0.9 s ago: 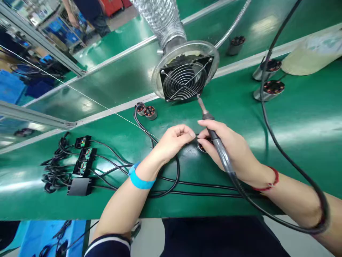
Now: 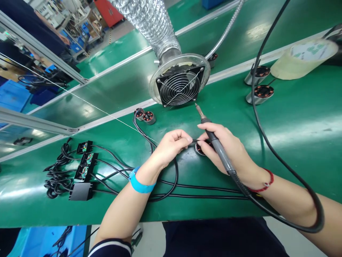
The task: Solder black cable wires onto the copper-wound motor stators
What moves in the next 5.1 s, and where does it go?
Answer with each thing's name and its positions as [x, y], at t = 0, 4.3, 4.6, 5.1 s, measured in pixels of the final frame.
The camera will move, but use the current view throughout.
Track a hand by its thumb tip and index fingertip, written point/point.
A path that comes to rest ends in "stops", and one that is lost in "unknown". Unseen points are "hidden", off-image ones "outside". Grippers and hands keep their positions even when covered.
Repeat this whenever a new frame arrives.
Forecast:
soldering iron: [215, 141] outside [244, 111] [275, 113]
copper-wound motor stator: [200, 148] [144, 123] stops
copper-wound motor stator: hidden [231, 125] [232, 121] [239, 118]
black cable: [173, 188] [163, 173] stops
left hand: [194, 140]/[189, 142] [228, 130]/[229, 125] [215, 133]/[215, 134] [230, 139]/[228, 133]
right hand: [202, 140]/[196, 129] [316, 106]/[301, 97] [238, 108]/[223, 104] [253, 117]/[246, 106]

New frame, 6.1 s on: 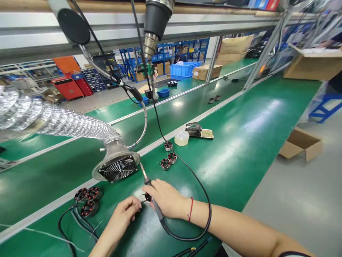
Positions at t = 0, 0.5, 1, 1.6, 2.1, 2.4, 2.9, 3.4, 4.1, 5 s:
soldering iron: [151, 193] [154, 205] [153, 203] [157, 200] [161, 194] [164, 194] [163, 209] [165, 201] [162, 211] [163, 205]
copper-wound motor stator: [149, 196] [146, 204] [145, 205] [148, 198] stops
black cable with yellow wire tip: [182, 253] [182, 253] [182, 253] [182, 253] outside [167, 252] [138, 232] [144, 232] [144, 233] [127, 206]
thin silver solder wire: [48, 235] [48, 235] [48, 235] [48, 235] [48, 235] [48, 235] [48, 235] [48, 235] [48, 235] [41, 215]
left hand: [141, 203]/[140, 209] [139, 205]/[134, 215] [138, 203]/[137, 209] [101, 222]/[104, 211] outside [165, 256]/outside [144, 234]/[137, 245] [146, 233]/[142, 233] [147, 220]/[151, 236] [134, 201]/[136, 206]
right hand: [149, 202]/[142, 191] [147, 208]/[141, 199] [146, 210]/[141, 199] [148, 203]/[144, 191] [153, 197]/[146, 185] [156, 194]/[148, 185] [146, 215]/[144, 195] [147, 213]/[149, 194] [148, 220]/[146, 203] [156, 204]/[150, 201]

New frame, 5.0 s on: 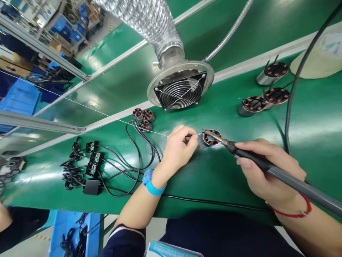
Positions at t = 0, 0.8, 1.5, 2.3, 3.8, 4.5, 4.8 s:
soldering iron: [262, 163] [257, 165] [258, 164] [223, 149] [258, 170] [252, 162] [225, 148]
thin silver solder wire: [112, 118] [125, 119] [126, 120] [117, 117] [123, 123] stops
right hand: [237, 153]/[233, 147] [233, 155]/[229, 150] [235, 155]/[230, 144] [208, 142]/[201, 127] [231, 157]/[227, 154] [220, 145]/[213, 127] [210, 142]/[203, 126]

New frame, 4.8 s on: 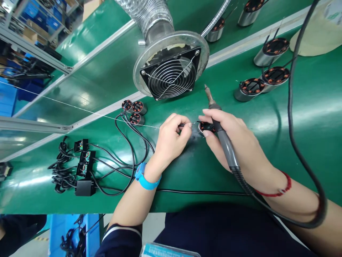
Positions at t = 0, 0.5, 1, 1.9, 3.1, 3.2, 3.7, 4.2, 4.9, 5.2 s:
soldering iron: [222, 136] [223, 129] [214, 128] [229, 125] [216, 130] [237, 134] [253, 171] [251, 171] [250, 171] [248, 161]
black cable with yellow wire tip: [181, 127] [183, 125] [186, 129] [179, 167] [179, 166] [179, 166] [178, 164] [179, 162] stops
thin silver solder wire: [106, 116] [100, 117] [93, 117] [95, 115] stops
left hand: [187, 123]/[189, 129] [187, 123]/[193, 124] [191, 127]/[191, 134] [198, 122]/[191, 129] [190, 131]/[190, 134] [190, 131]/[190, 134] [193, 130]/[191, 133] stops
right hand: [206, 130]/[198, 113] [203, 128]/[203, 105] [202, 125]/[193, 110] [206, 123]/[210, 101] [202, 127]/[195, 110] [211, 126]/[207, 106] [228, 158]/[228, 156] [224, 156]/[224, 153] [222, 157]/[222, 153] [222, 152]/[222, 138]

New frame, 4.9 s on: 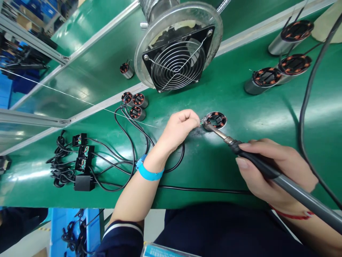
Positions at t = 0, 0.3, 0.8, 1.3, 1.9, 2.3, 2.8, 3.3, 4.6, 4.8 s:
soldering iron: [266, 169] [265, 159] [253, 135] [240, 132] [238, 123] [236, 125] [225, 129] [228, 120] [265, 152] [272, 172]
black cable with yellow wire tip: [182, 156] [182, 157] [182, 157] [180, 159] [178, 165] [176, 166] [177, 166] [179, 166] [187, 127] [188, 128]
left hand: [198, 123]/[197, 126] [198, 122]/[197, 125] [198, 122]/[197, 125] [197, 121]/[196, 126] [202, 119]/[199, 122] [203, 125]/[203, 130] [192, 124]/[195, 127] [194, 123]/[195, 125] [194, 123]/[196, 126] [193, 123]/[195, 128]
right hand: [232, 154]/[234, 149] [233, 148]/[236, 131] [218, 127]/[218, 105] [214, 127]/[219, 104] [212, 123]/[217, 96] [211, 124]/[217, 99] [213, 127]/[204, 108] [208, 121]/[209, 95] [231, 141]/[234, 120] [236, 155]/[237, 145]

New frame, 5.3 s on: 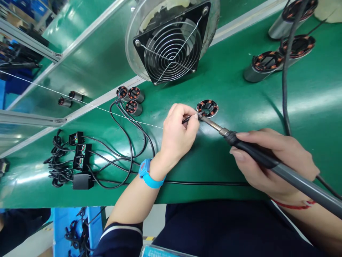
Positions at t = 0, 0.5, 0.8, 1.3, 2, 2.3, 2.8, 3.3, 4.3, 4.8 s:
soldering iron: [265, 158] [265, 158] [266, 157] [269, 158] [244, 111] [232, 115] [230, 116] [239, 112] [240, 114] [235, 117]
copper-wound motor stator: [207, 109] [207, 109] [207, 109] [207, 109] [206, 109] [205, 109] [204, 129] [210, 131] [211, 135] [210, 135]
black cable with yellow wire tip: [186, 120] [186, 120] [186, 120] [186, 119] [186, 119] [185, 119] [178, 159] [179, 158] [181, 158] [182, 158]
left hand: [191, 115]/[194, 118] [191, 115]/[194, 118] [190, 115]/[194, 118] [189, 115]/[194, 117] [190, 114]/[194, 117] [190, 114]/[193, 116] [197, 113]/[191, 120] [199, 124]/[196, 129] [203, 126]/[197, 128] [210, 123]/[197, 127]
right hand: [230, 145]/[232, 139] [227, 145]/[227, 136] [228, 144]/[230, 133] [229, 144]/[230, 131] [218, 115]/[208, 90] [213, 112]/[201, 99] [207, 118]/[204, 102] [206, 116]/[209, 97] [208, 124]/[205, 101] [208, 120]/[204, 101]

